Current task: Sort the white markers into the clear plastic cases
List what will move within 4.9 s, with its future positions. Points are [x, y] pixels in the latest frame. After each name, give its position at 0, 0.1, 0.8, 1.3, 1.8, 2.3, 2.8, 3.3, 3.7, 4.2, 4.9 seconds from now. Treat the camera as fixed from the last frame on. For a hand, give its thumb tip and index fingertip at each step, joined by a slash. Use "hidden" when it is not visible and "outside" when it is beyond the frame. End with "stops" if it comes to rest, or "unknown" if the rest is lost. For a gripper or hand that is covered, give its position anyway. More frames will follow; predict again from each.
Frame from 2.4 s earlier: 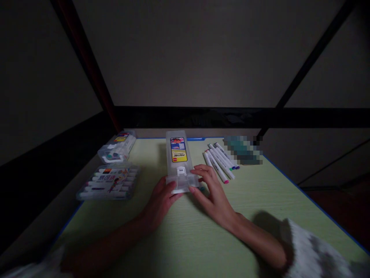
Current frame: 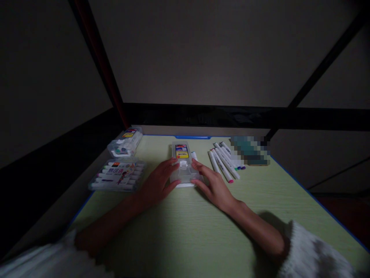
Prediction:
clear plastic case with yellow label: [183, 162] [183, 163] [183, 163] [182, 163] [183, 162] [180, 159] [178, 158] [175, 155] stops
left hand: [178, 181]/[181, 166] [178, 182]/[181, 167] [178, 186]/[184, 171] [179, 187]/[182, 176] [178, 190]/[181, 183] [180, 192]/[178, 195] [179, 188]/[175, 194] [176, 181]/[174, 188] stops
right hand: [192, 181]/[189, 169] [192, 181]/[189, 170] [194, 185]/[189, 175] [194, 188]/[192, 180] [193, 194]/[192, 189] [191, 192]/[193, 197] [190, 190]/[193, 195] [192, 190]/[187, 188] [191, 191]/[185, 185] [193, 188]/[187, 183] [191, 186]/[190, 171]

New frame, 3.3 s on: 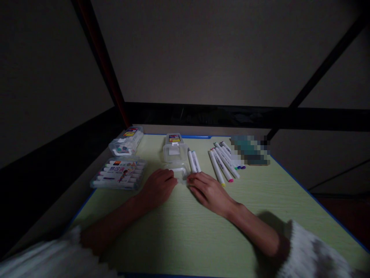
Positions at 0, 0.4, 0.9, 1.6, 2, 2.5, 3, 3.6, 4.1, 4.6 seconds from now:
right hand: [191, 188]/[187, 186] [191, 189]/[185, 183] [193, 186]/[187, 181] [191, 184]/[190, 170] [194, 182]/[195, 168] [195, 182]/[195, 169] [195, 183]/[193, 171] [194, 183]/[191, 175] [197, 182]/[192, 167] [199, 179]/[192, 166]

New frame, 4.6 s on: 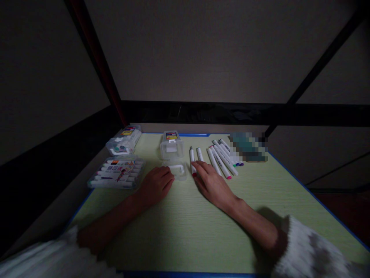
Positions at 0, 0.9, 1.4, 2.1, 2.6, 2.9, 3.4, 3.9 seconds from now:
right hand: [197, 176]/[190, 164] [199, 175]/[204, 173] [203, 176]/[204, 175] [201, 176]/[202, 177] [201, 177]/[202, 177] [201, 177]/[202, 177] [202, 173]/[204, 176] [203, 172]/[206, 176]

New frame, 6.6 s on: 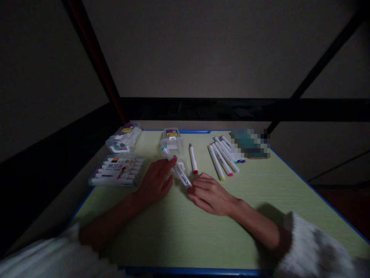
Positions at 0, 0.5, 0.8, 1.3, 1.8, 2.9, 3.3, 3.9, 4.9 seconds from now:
white marker with turquoise ends: [179, 170] [180, 172] [181, 172] [185, 166] [187, 167] [192, 172] [195, 168] [194, 169] [191, 169]
left hand: [172, 175]/[177, 158] [171, 174]/[177, 156] [170, 173]/[173, 155] [168, 172]/[171, 155] [169, 175]/[175, 159] [176, 179]/[180, 157] [175, 180]/[180, 159] [176, 180]/[179, 180] [179, 186]/[188, 180]
right hand: [190, 196]/[188, 197] [190, 198]/[185, 197] [195, 192]/[185, 188] [201, 179]/[200, 173] [198, 176]/[201, 175] [195, 184]/[194, 182] [198, 181]/[193, 180] [196, 180]/[193, 179] [194, 181]/[190, 179]

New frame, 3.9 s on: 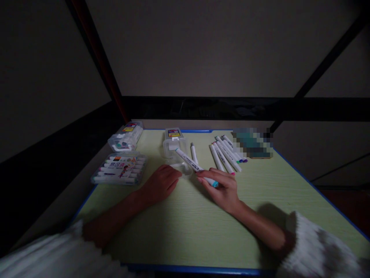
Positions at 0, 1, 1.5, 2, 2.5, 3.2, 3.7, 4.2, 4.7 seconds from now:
white marker with turquoise ends: [196, 168] [193, 168] [189, 166] [187, 166] [185, 165] [183, 163] [183, 162] [184, 161] [183, 158]
left hand: [177, 179]/[181, 179] [180, 185]/[189, 178] [180, 183]/[190, 175] [180, 184]/[193, 173] [180, 184]/[194, 175] [181, 185]/[197, 175] [183, 185]/[195, 173] [180, 183]/[190, 175] [181, 185]/[189, 171]
right hand: [199, 179]/[195, 178] [196, 179]/[192, 178] [193, 184]/[186, 171] [191, 185]/[192, 177] [190, 186]/[191, 180] [192, 183]/[191, 180] [192, 181]/[189, 177] [194, 180]/[187, 174] [193, 181]/[185, 168]

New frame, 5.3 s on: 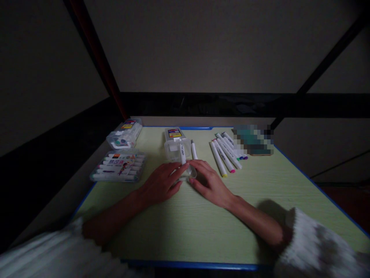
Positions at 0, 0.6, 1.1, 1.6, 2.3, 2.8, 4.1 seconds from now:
right hand: [191, 180]/[185, 163] [191, 180]/[184, 161] [190, 180]/[184, 159] [190, 181]/[185, 157] [191, 181]/[186, 157] [191, 179]/[186, 157] [197, 172]/[190, 164]

